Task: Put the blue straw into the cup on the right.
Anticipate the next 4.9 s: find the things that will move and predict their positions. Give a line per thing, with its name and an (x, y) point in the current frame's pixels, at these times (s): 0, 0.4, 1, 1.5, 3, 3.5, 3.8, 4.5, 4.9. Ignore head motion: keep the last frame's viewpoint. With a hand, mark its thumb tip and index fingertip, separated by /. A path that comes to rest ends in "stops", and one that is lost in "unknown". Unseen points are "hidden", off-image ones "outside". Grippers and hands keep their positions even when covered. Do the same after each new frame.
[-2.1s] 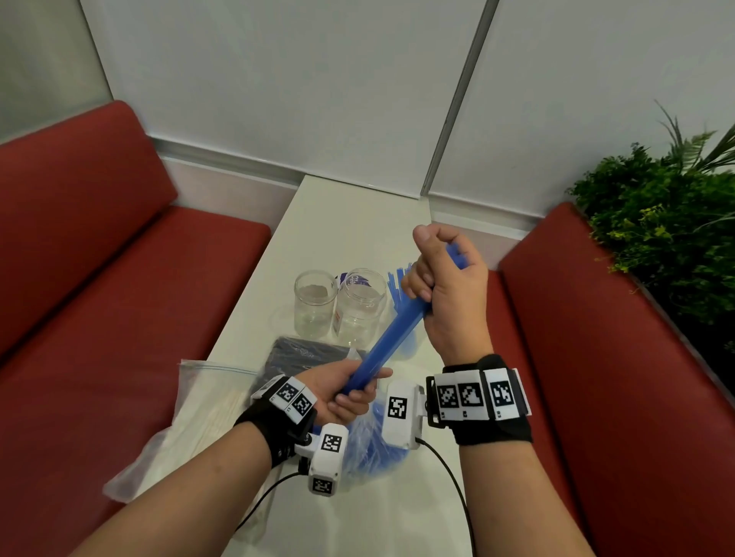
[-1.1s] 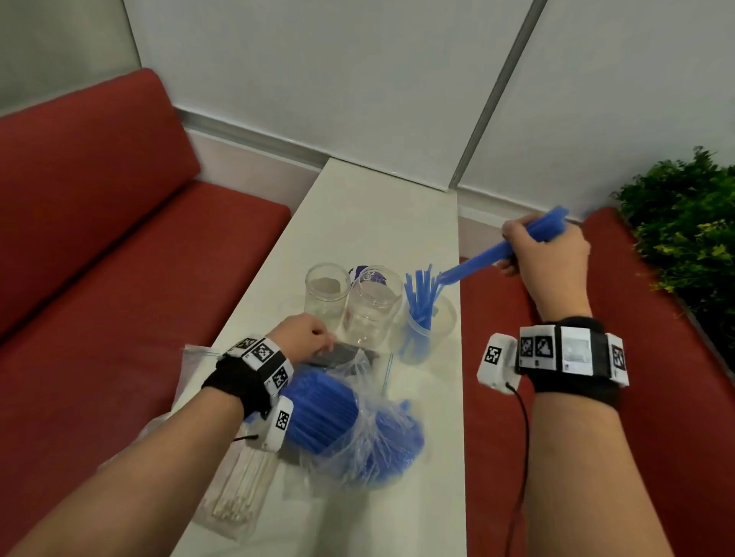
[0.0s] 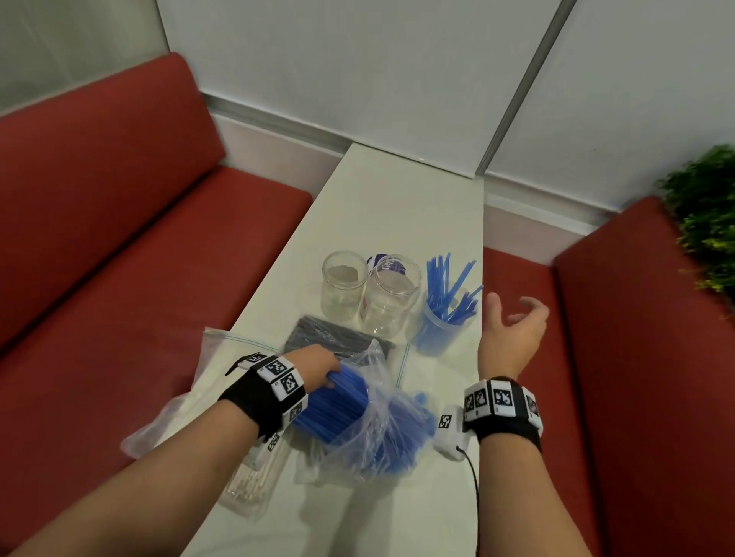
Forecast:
bunch of blue straws: hidden (335, 381) (369, 320) (424, 300) (504, 252) (464, 295) hidden hidden hidden
bunch of blue straws: hidden hidden hidden hidden hidden hidden hidden (344, 379) (404, 286)
left hand: (334, 378)/(338, 367) (324, 372)/(329, 366) (322, 323)/(332, 326) (388, 341)/(405, 366) (355, 390)/(353, 367) (332, 404)/(344, 375) (335, 387)/(329, 376) (329, 378)/(329, 365) (337, 309)/(345, 323)
right hand: (489, 293)/(517, 298) (327, 399)/(336, 381) (361, 292)/(356, 298) (406, 272)/(417, 273) (518, 197)/(516, 220) (466, 254)/(474, 259) (483, 247)/(493, 241) (333, 386)/(336, 397) (380, 244)/(383, 277)

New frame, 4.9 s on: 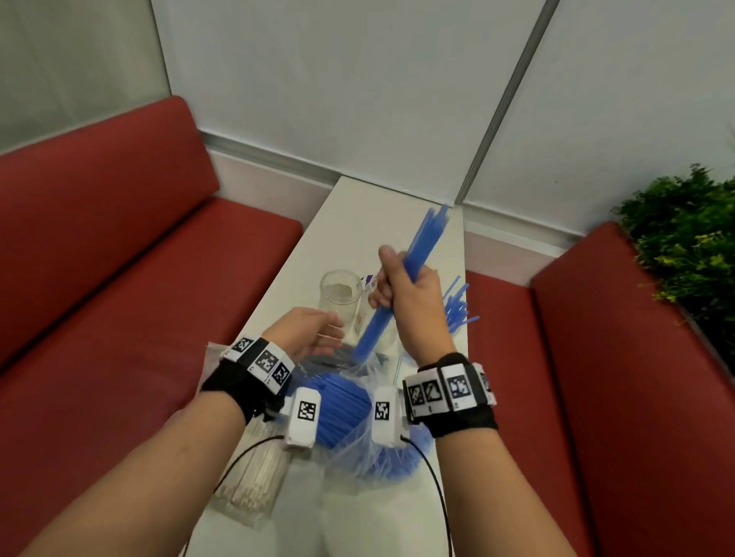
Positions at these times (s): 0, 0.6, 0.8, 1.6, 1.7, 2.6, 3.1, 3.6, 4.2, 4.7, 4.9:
bunch of blue straws: (400, 285) (408, 300) (412, 304) (461, 271) (454, 285) hidden hidden hidden hidden hidden hidden
bunch of blue straws: hidden hidden hidden hidden hidden hidden (344, 384) (383, 313) (406, 301) (412, 323) (411, 324)
single blue straw: hidden hidden hidden hidden hidden hidden hidden hidden (254, 388) (262, 381) (269, 380)
left hand: (338, 315)/(345, 327) (392, 350)/(389, 361) (394, 358)/(401, 364) (348, 381)/(342, 367) (340, 401)/(334, 377) (332, 417)/(336, 389) (328, 373)/(329, 364) (320, 306)/(327, 315) (379, 346)/(396, 354) (394, 363)/(409, 381) (406, 373)/(402, 387)
right hand: (379, 250)/(382, 278) (387, 262)/(395, 288) (389, 269)/(401, 302) (465, 223)/(463, 250) (454, 241)/(455, 261) (386, 293)/(377, 284) (337, 394)/(340, 390) (365, 286)/(366, 301) (385, 258)/(396, 273) (386, 287)/(416, 311) (381, 294)/(410, 319)

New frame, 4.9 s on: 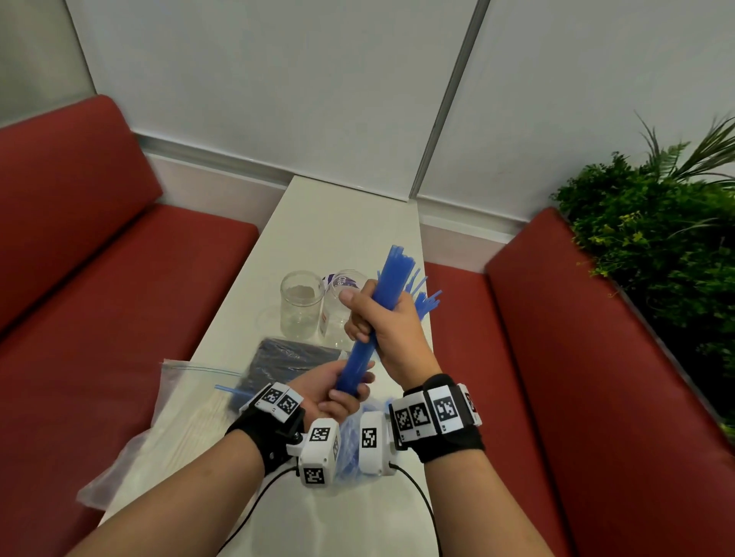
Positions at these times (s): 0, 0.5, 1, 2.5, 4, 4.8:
bunch of blue straws: (374, 320) (383, 297) (438, 246) hidden hidden hidden
bunch of blue straws: hidden hidden hidden (321, 394) (378, 283) (364, 330)
single blue straw: (233, 392) (234, 385) (224, 385) (226, 345) hidden (256, 376)
left hand: (374, 369)/(370, 383) (358, 338)/(361, 347) (318, 370)/(312, 374) (315, 387)/(308, 378) (347, 330)/(366, 342) (359, 383)/(349, 389)
right hand: (342, 294)/(373, 315) (377, 245)/(393, 267) (438, 204)/(442, 220) (310, 420)/(308, 387) (349, 251)/(362, 266) (336, 302)/(363, 324)

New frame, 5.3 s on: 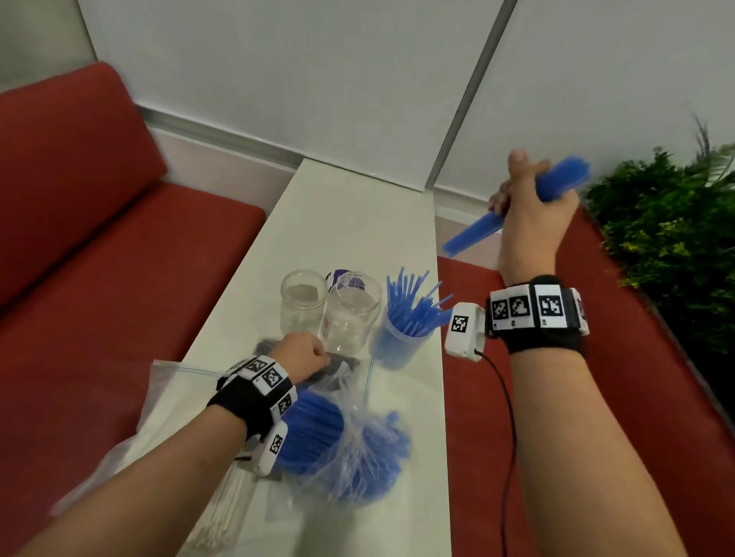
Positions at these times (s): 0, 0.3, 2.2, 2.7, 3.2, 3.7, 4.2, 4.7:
bunch of blue straws: (511, 210) (443, 274) hidden hidden hidden hidden hidden hidden
bunch of blue straws: hidden hidden hidden (323, 378) (331, 363) (387, 302) (384, 303) (363, 330)
left hand: (327, 357)/(324, 367) (321, 428)/(321, 399) unknown
right hand: (512, 156)/(524, 189) (452, 229)/(453, 250) (360, 331)/(345, 299) (296, 384)/(308, 400) (302, 354)/(320, 373) (345, 284)/(369, 318) (352, 273)/(378, 307) (351, 279)/(371, 308)

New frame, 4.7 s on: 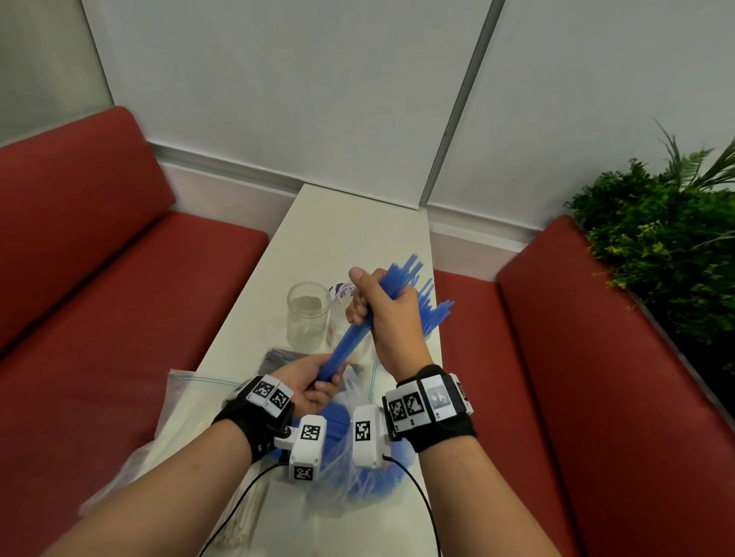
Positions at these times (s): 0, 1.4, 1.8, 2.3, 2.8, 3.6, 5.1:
bunch of blue straws: (363, 323) (419, 301) hidden hidden hidden hidden hidden
bunch of blue straws: hidden hidden hidden (329, 386) (330, 342) (373, 293) (469, 229)
left hand: (345, 362)/(352, 367) (310, 407)/(315, 402) (312, 412)/(313, 400) (292, 352)/(285, 358) (376, 253)/(364, 274) (353, 343)/(370, 353) (334, 400)/(328, 391)
right hand: (350, 275)/(368, 298) (422, 264)/(419, 268) (419, 270)/(427, 254) (308, 398)/(314, 402) (309, 350)/(320, 364) (334, 278)/(350, 290) (472, 180)/(478, 204)

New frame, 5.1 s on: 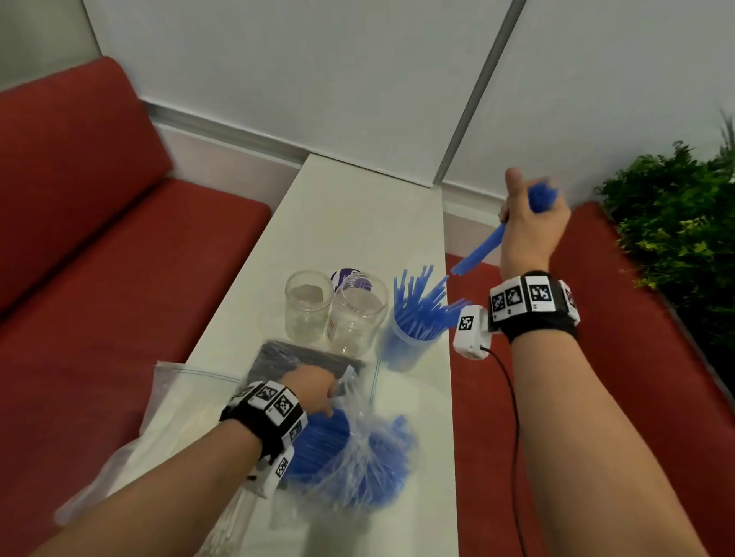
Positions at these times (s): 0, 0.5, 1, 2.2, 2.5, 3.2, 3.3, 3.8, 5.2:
bunch of blue straws: (503, 232) (443, 290) (428, 309) hidden hidden hidden hidden hidden hidden
bunch of blue straws: hidden hidden hidden (325, 402) (331, 391) (368, 319) (369, 317) (378, 367) (421, 310)
left hand: (332, 408)/(327, 396) (318, 418)/(323, 400) (312, 404)/(322, 396) (316, 377)/(312, 373) (390, 341)/(355, 357) (346, 361)/(359, 376) (351, 359)/(358, 377) (351, 402)/(351, 416) (318, 416)/(313, 418)
right hand: (511, 169)/(516, 200) (451, 246)/(453, 265) (447, 247)/(451, 248) (312, 408)/(314, 416) (303, 371)/(310, 383) (330, 289)/(353, 315) (328, 293)/(354, 317) (371, 308)/(390, 339) (432, 280)/(424, 281)

